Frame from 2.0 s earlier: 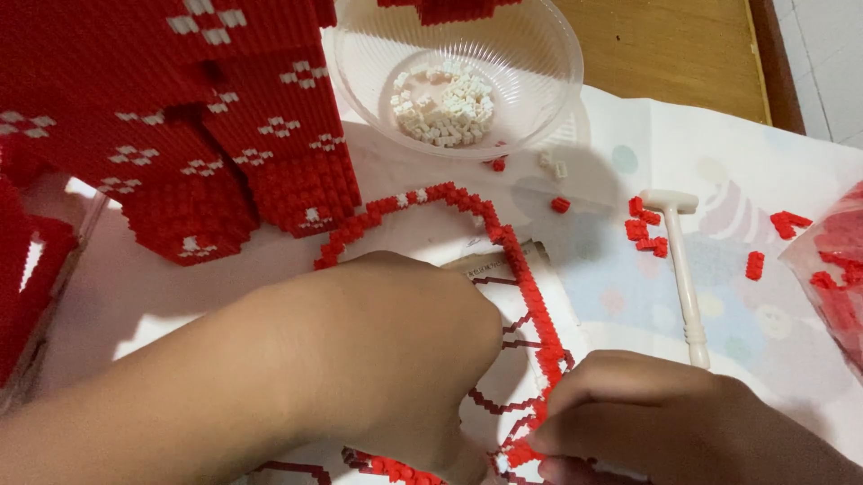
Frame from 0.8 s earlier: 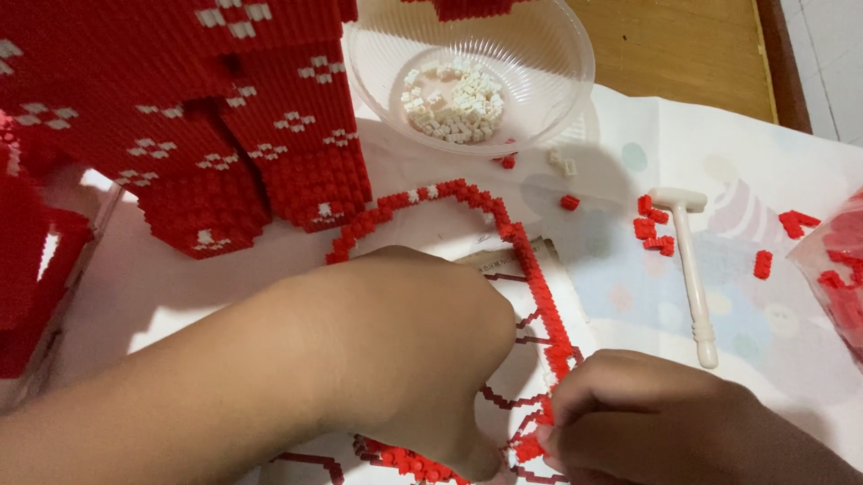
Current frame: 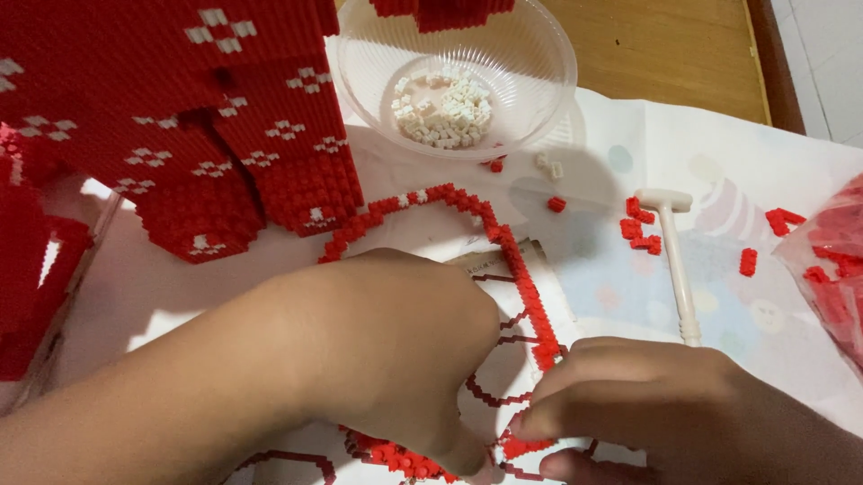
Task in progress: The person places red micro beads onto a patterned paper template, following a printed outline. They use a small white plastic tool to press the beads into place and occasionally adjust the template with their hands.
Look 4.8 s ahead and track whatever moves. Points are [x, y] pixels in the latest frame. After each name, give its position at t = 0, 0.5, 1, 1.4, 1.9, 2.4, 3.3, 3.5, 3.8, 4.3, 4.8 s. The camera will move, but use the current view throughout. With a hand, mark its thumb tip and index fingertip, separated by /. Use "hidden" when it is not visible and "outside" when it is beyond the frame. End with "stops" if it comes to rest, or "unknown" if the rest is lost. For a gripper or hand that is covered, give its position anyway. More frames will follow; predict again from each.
small white plastic mallet: [677, 264] [677, 264] [677, 264] [677, 264] [677, 264] [677, 264] [677, 264] [677, 264] [677, 264] [771, 421] outside
ring of red micro bricks: [445, 330] [443, 331] [437, 331] [435, 328] [434, 319] [430, 315] [433, 323] [436, 332] [436, 350] [429, 331] [413, 336]
small red micro brick: [526, 445] [519, 443] [510, 444] [519, 436] [508, 432] [499, 428] [504, 437] [520, 449] [520, 449] [520, 449] hidden
left hand: [480, 477]/[413, 398] [492, 481]/[412, 404] [489, 470]/[413, 394] [488, 478]/[399, 397] [476, 477]/[405, 381] [477, 474]/[405, 381] outside/[400, 387] outside/[391, 408] outside/[468, 429] outside/[543, 430] outside/[529, 438]
right hand: [552, 470]/[529, 453] [539, 475]/[598, 478] [579, 473]/[585, 484] [538, 451]/[523, 430] [564, 428]/[566, 451] [530, 428]/[552, 447] [519, 446]/[544, 446] [616, 413]/[589, 328] [676, 333]/[716, 323] [809, 470]/outside outside

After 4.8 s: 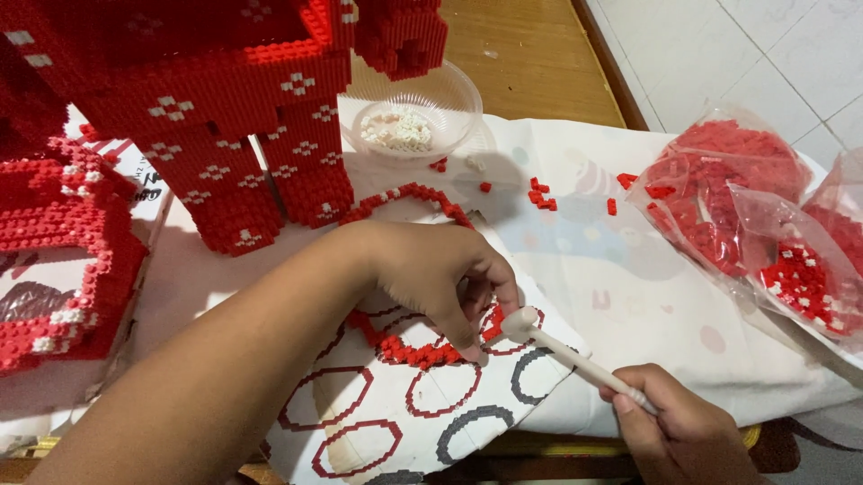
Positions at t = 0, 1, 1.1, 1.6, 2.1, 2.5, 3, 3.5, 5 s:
small white plastic mallet: [573, 358] [564, 361] [720, 357] [628, 234] [587, 195] stops
ring of red micro bricks: [418, 276] [422, 281] [424, 280] [432, 287] [435, 288] [440, 291] [454, 273] [449, 277] [442, 269]
left hand: [475, 364]/[503, 328] [473, 370]/[507, 331] [480, 368]/[516, 321] [462, 305]/[417, 303] [456, 322]/[422, 310] [451, 321]/[403, 300] [451, 302]/[409, 289] [452, 343]/[422, 313] [447, 352]/[434, 339]
right hand: [623, 403]/[605, 397] [611, 408]/[604, 415] [700, 410]/[660, 423] [658, 261]/[661, 301] [474, 205]/[511, 224] [472, 261]/[522, 265] [492, 249]/[542, 254] [510, 284]/[566, 265] [594, 193]/[602, 202]

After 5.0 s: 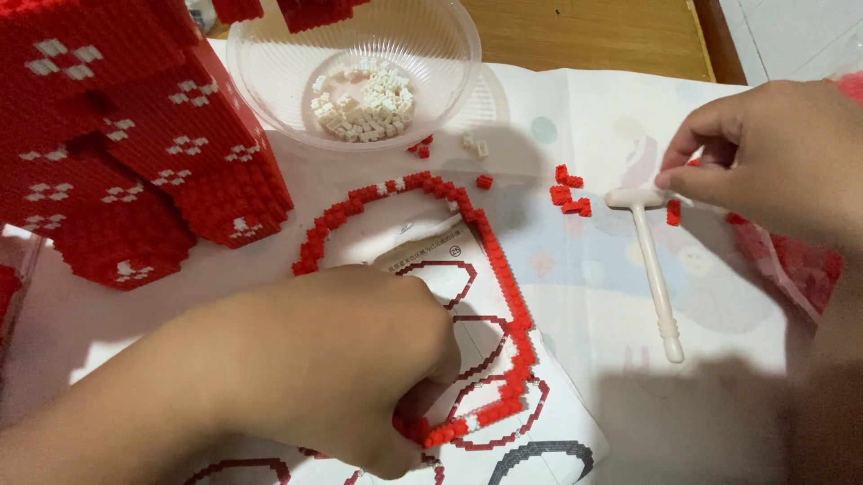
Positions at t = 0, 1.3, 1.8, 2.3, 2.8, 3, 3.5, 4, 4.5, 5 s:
small red micro brick: [585, 207] [529, 290] [508, 388] [511, 360] [484, 419] [483, 421] [525, 354] [524, 357] [515, 357] [546, 356]
left hand: [402, 459]/[388, 428] [441, 470]/[380, 413] [482, 422]/[368, 388] [457, 449]/[431, 417] [417, 465]/[416, 430] [419, 481]/[411, 432] [399, 476]/[375, 401] [387, 464]/[375, 399] [367, 448]/[375, 408] [361, 441]/[357, 412]
right hand: [667, 177]/[678, 190] [543, 301]/[550, 299] [531, 382]/[510, 383] [538, 359]/[510, 342] [496, 419]/[475, 412] [490, 412]/[495, 411] [538, 369]/[518, 341] [533, 373]/[522, 352] [532, 366]/[506, 348] [556, 374]/[535, 351]

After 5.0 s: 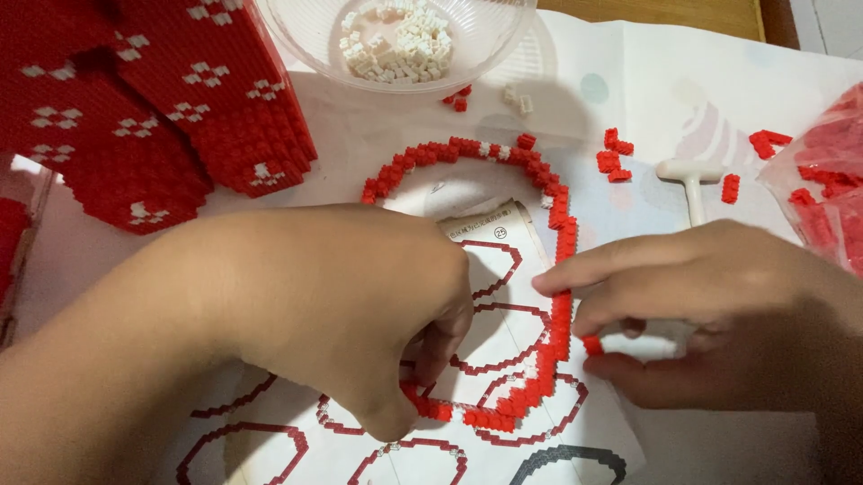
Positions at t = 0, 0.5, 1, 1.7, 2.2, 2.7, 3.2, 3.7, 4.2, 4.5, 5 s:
small red micro brick: [593, 345] [592, 342] [613, 313] [538, 384] [495, 407] [492, 406] [488, 406] [479, 409] [479, 410] [485, 414] [484, 415]
left hand: [395, 420]/[390, 389] [397, 425]/[384, 385] [383, 408]/[390, 378] [430, 417]/[405, 364] [421, 404]/[400, 364] [425, 405]/[404, 360] [429, 399]/[411, 358] [427, 396]/[416, 364] [429, 401]/[414, 369] [429, 402]/[411, 362] [427, 407]/[409, 362]
right hand: [597, 363]/[578, 338] [590, 355]/[581, 338] [637, 325]/[611, 317] [540, 382]/[528, 370] [504, 412]/[493, 401] [505, 400]/[505, 404] [503, 397]/[511, 402] [498, 396]/[519, 415] [494, 404]/[503, 395] [509, 422]/[515, 424] [513, 421]/[507, 430]

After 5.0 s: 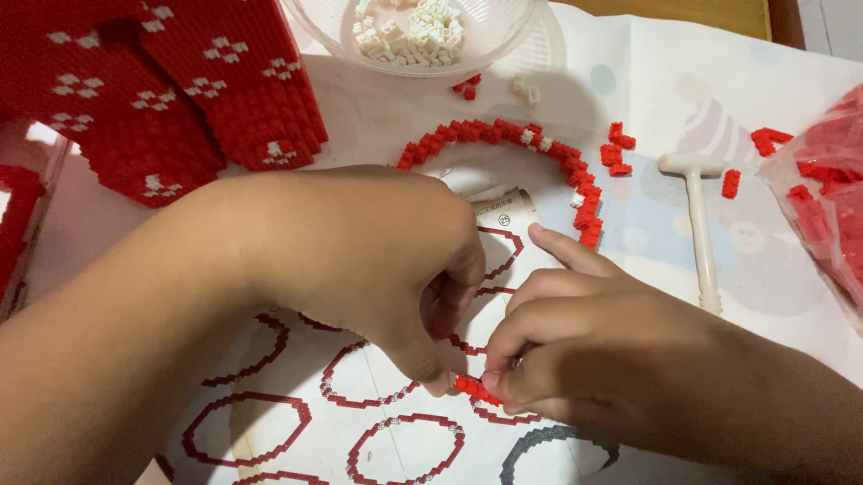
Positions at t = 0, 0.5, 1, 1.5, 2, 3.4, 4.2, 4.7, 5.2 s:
small red micro brick: [620, 170] [620, 170] [620, 170] [620, 170] [629, 168] [534, 370] [518, 382] stops
left hand: [436, 385]/[419, 343] [434, 386]/[417, 343] [435, 391]/[441, 365] [437, 395]/[450, 389] [446, 395]/[446, 378] [430, 378]/[426, 364] stops
right hand: [518, 404]/[512, 412] [573, 337]/[547, 311] [666, 133]/[651, 116] [674, 128]/[654, 112] [637, 178]/[638, 168] [537, 364]/[525, 367] [519, 391]/[510, 382] [534, 387]/[519, 381] [534, 385]/[515, 379]

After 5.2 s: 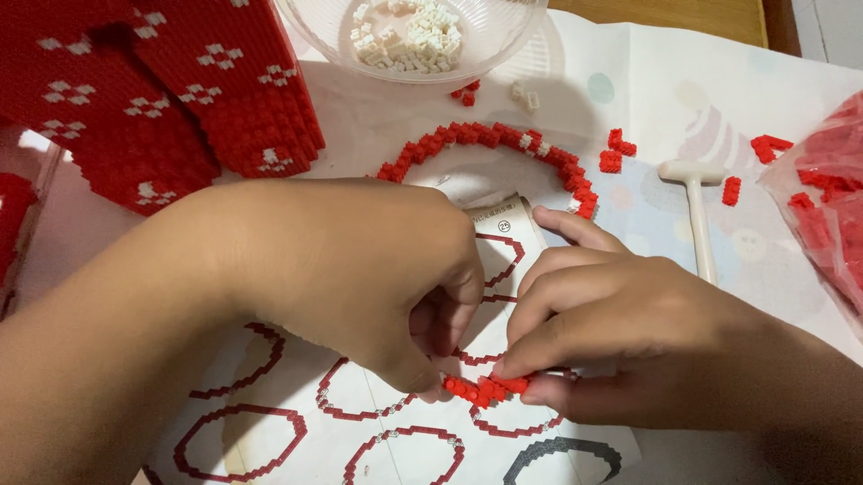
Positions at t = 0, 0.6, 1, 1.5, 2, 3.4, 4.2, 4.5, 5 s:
small white plastic mallet: [701, 236] [701, 236] [701, 236] [701, 236] [701, 236] [701, 236] [608, 408] [585, 416] [604, 403]
ring of red micro bricks: [475, 263] [473, 263] [474, 262] [473, 261] [473, 261] [480, 267] [462, 268] stops
small red micro brick: [512, 384] [505, 389] [506, 389] [503, 388] [494, 386] hidden hidden hidden hidden
left hand: [426, 382]/[422, 364] [424, 384]/[420, 366] [424, 382]/[420, 364] [424, 379]/[424, 362] [423, 383]/[424, 362] [460, 410]/[432, 364] [467, 377]/[428, 343] [468, 377]/[426, 339] [469, 382]/[431, 335]
right hand: [523, 386]/[506, 380] [519, 392]/[505, 386] [521, 389]/[508, 388] [518, 383]/[508, 391] [522, 377]/[547, 397] [702, 293]/[760, 290] outside/[647, 484] [640, 481]/[639, 460] [636, 480]/[629, 476]

